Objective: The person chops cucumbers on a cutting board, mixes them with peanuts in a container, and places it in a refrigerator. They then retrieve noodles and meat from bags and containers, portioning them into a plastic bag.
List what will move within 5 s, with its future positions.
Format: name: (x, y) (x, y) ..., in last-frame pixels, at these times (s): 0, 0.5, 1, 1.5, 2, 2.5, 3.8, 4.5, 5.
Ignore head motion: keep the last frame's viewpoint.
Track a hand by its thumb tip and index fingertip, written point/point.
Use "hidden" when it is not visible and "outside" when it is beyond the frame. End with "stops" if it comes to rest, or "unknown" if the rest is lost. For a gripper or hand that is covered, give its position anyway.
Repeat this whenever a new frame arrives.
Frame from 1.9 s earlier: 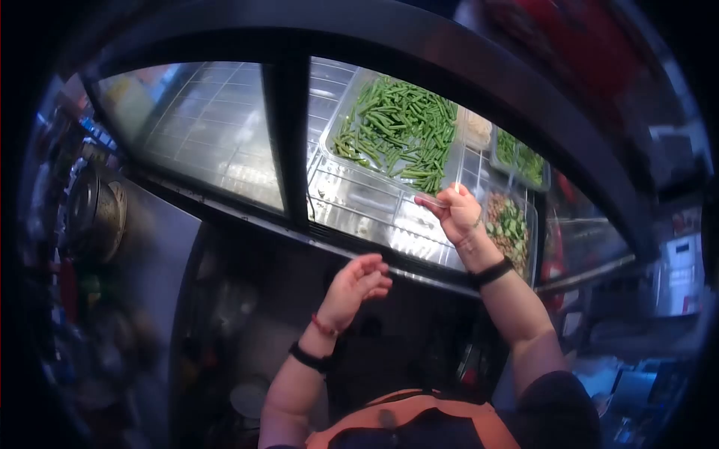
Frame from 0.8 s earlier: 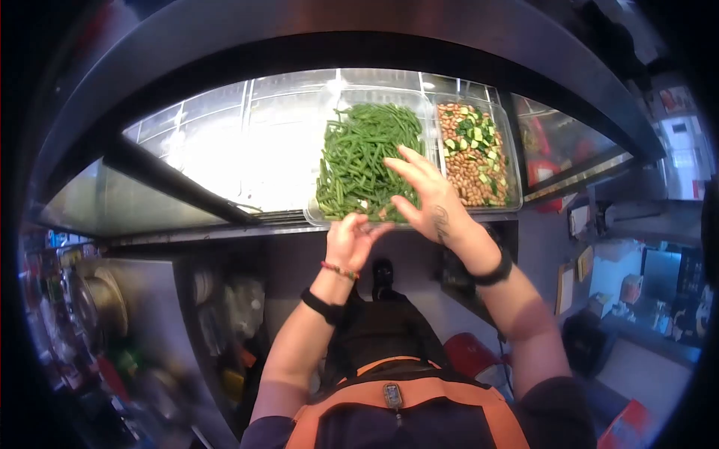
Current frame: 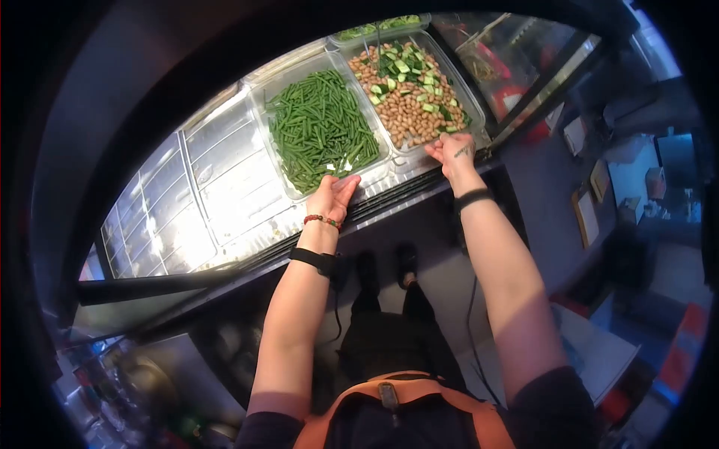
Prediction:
clear tray of green beans: (321, 127) (341, 120) (341, 120) hidden hidden hidden hidden hidden hidden
clear tray of peanuts and cucumber: (409, 92) (424, 85) (424, 85) hidden hidden hidden hidden hidden hidden
left hand: (333, 175)/(340, 178) (481, 297)/(480, 295) (649, 329)/(646, 328) (682, 238)/(680, 239) (688, 196)/(687, 194) unknown
right hand: (440, 135)/(449, 135) (540, 298)/(529, 287) (646, 328)/(646, 325) (668, 279)/(668, 278) (679, 241)/(679, 242) unknown

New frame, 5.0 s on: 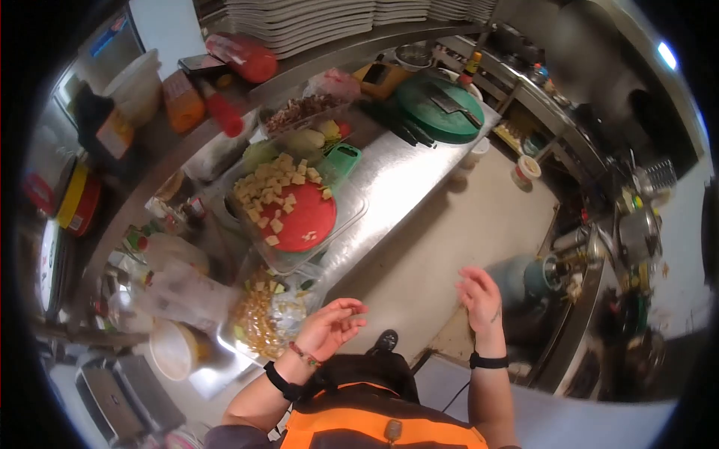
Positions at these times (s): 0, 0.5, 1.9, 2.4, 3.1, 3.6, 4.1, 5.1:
clear tray of sliced meat: (301, 112) (301, 112) (355, 109) (458, 115) (519, 117) (512, 87) (480, 62) (442, 41)
left hand: (349, 314)/(358, 306) (394, 204)/(398, 200) (407, 169)/(408, 168) (442, 88)/(446, 95) (541, 98)/(535, 94) (528, 73)/(522, 68) (519, 56)/(509, 52) (470, 32)/(461, 30)
right hand: (469, 281)/(468, 271) (443, 160)/(438, 156) (411, 97)/(401, 97) (515, 112)/(504, 107) (579, 107)/(574, 109) (583, 106)/(581, 107) (528, 61)/(527, 62) (452, 16)/(449, 17)

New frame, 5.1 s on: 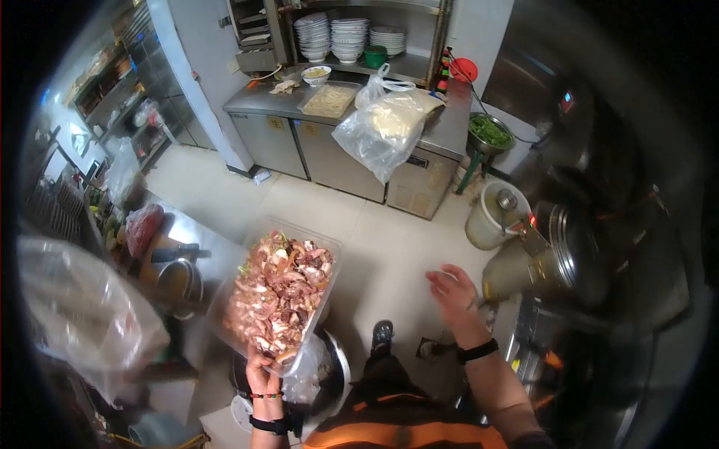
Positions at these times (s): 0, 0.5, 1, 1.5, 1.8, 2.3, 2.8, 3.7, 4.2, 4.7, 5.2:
clear tray of sliced meat: (277, 294) (256, 187) (233, 145) (182, 137) (154, 157) (133, 207) (122, 222) (133, 218) (113, 178) stops
plastic bag of noodles: hidden hidden (129, 182) (129, 182) (129, 182) (129, 182) (132, 189) (127, 180) (111, 158) (115, 140) (117, 118)
large clear plastic bag: hidden (127, 175) (127, 175) (127, 175) (127, 175) (127, 175) (127, 175) (127, 175) (127, 175) (128, 188) (140, 193)
left hand: (269, 362)/(259, 330) (261, 259)/(242, 241) (256, 201)/(238, 205) (203, 179)/(192, 185) (177, 193)/(167, 202) (168, 226)/(165, 239) (159, 240)/(159, 243) (170, 233)/(174, 239) (143, 196)/(146, 202) (133, 185)/(135, 187) (141, 196)/(139, 201)
right hand: (442, 275)/(444, 268) (411, 124)/(412, 122) (368, 88)/(377, 84) (338, 90)/(339, 86) (227, 111)/(224, 105) (136, 175)/(128, 172) (140, 180)/(139, 180) (128, 169)/(127, 171) (98, 140)/(97, 141) (93, 118)/(92, 116) (107, 101)/(108, 101)

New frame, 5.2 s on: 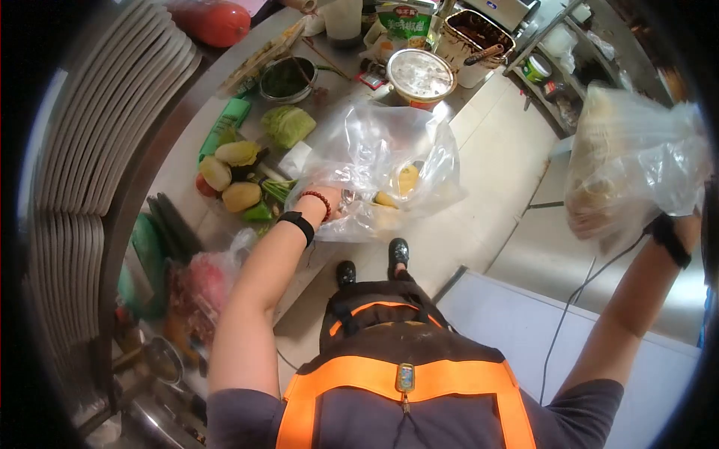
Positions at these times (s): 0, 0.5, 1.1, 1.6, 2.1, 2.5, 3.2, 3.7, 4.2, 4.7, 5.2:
plastic bag of noodles: (624, 163) (580, 218) (563, 230) (530, 209) (530, 232) (533, 235) (502, 206) (481, 219) (486, 221) (504, 219) (504, 187)
large clear plastic bag: (380, 168) (381, 164) (389, 165) (389, 165) (389, 165) (389, 165) (381, 161) (387, 159) (372, 160) (420, 160) (454, 119)
plastic bag of dark meat: (354, 193) (358, 162) (351, 180) (240, 214) (171, 213) (214, 161) stops
yellow food block: (407, 180) (407, 180) (406, 192) (450, 213) (460, 218) stops
left hand: (338, 207)/(338, 190) (367, 183)/(360, 175) (336, 137)/(354, 139) (192, 196)/(196, 174) (162, 215)/(160, 214) (170, 201)/(168, 203) (419, 189)/(413, 191) (427, 201)/(423, 201) (398, 190)/(395, 189) (434, 192)/(431, 191) (453, 152)/(444, 119)

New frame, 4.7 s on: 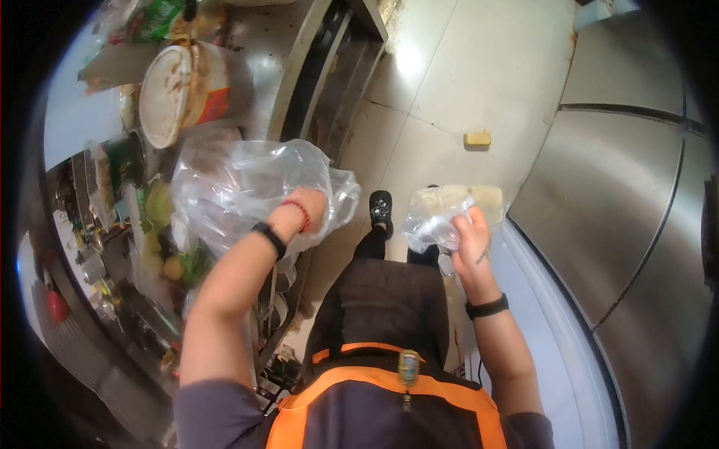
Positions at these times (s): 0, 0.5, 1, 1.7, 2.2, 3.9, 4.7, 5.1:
plastic bag of noodles: (452, 214) (285, 299) (238, 319) (250, 298) (324, 226) (464, 0) (610, 4) hidden
large clear plastic bag: (264, 193) (135, 303) (148, 326) (182, 289) (129, 342) hidden hidden hidden
yellow food block: (477, 139) (477, 139) hidden hidden hidden (615, 109) (645, 135) (659, 149)
yellow food block: hidden hidden (183, 305) (222, 249) (192, 391) (404, 20) (604, 17) (646, 49)
left hand: (308, 219)/(310, 214) (163, 330)/(140, 291) (149, 309)/(142, 284) (223, 270)/(201, 239) (169, 427)/(157, 370) outside/(401, 3) unknown
right hand: (456, 215)/(456, 204) (250, 345)/(229, 258) (180, 320)/(176, 304) (196, 283)/(194, 269) (326, 174)/(305, 169) (622, 69)/(633, 76) (607, 18)/(593, 11) (661, 100)/(660, 101)

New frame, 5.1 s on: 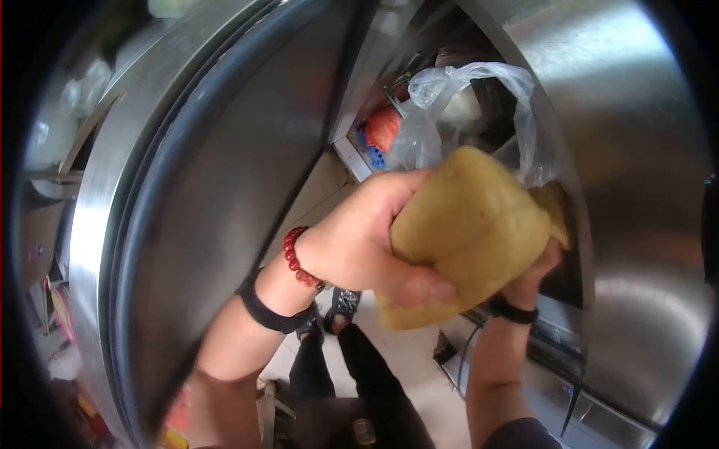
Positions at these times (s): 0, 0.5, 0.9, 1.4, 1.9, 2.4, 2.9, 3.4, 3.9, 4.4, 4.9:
plastic bag of noodles: (472, 118) (485, 176) (478, 170) (469, 173) (463, 154) (463, 154) (463, 154) (474, 176) (507, 151) hidden hidden
yellow food block: (550, 216) (532, 264) (507, 260) (523, 253) (528, 252) (533, 251) hidden hidden hidden hidden hidden
yellow food block: (466, 236) (459, 294) (449, 362) (419, 340) (453, 290) hidden hidden hidden hidden hidden hidden
stainless steel refrigerator door: (208, 213) (208, 213) (208, 213) (208, 213) (208, 213) (208, 213) (208, 213) (208, 213) (208, 213) (208, 213) (473, 331)
left hand: (452, 314)/(481, 227) (430, 321)/(482, 254) (408, 380)/(482, 333) (388, 348)/(416, 314) (450, 296)/(490, 266) (527, 162)/(516, 141) (546, 199)/(542, 183) (531, 283)/(533, 246) (530, 138)/(532, 133) (532, 240)/(543, 223) unknown
right hand: (535, 232)/(529, 210) (551, 259)/(548, 236) (531, 231)/(512, 204) (546, 219)/(522, 208) (564, 185)/(540, 167) (570, 209)/(549, 186) (558, 162)/(536, 141) (545, 181)/(527, 159) (568, 140)/(557, 125) (533, 166)/(529, 154) outside

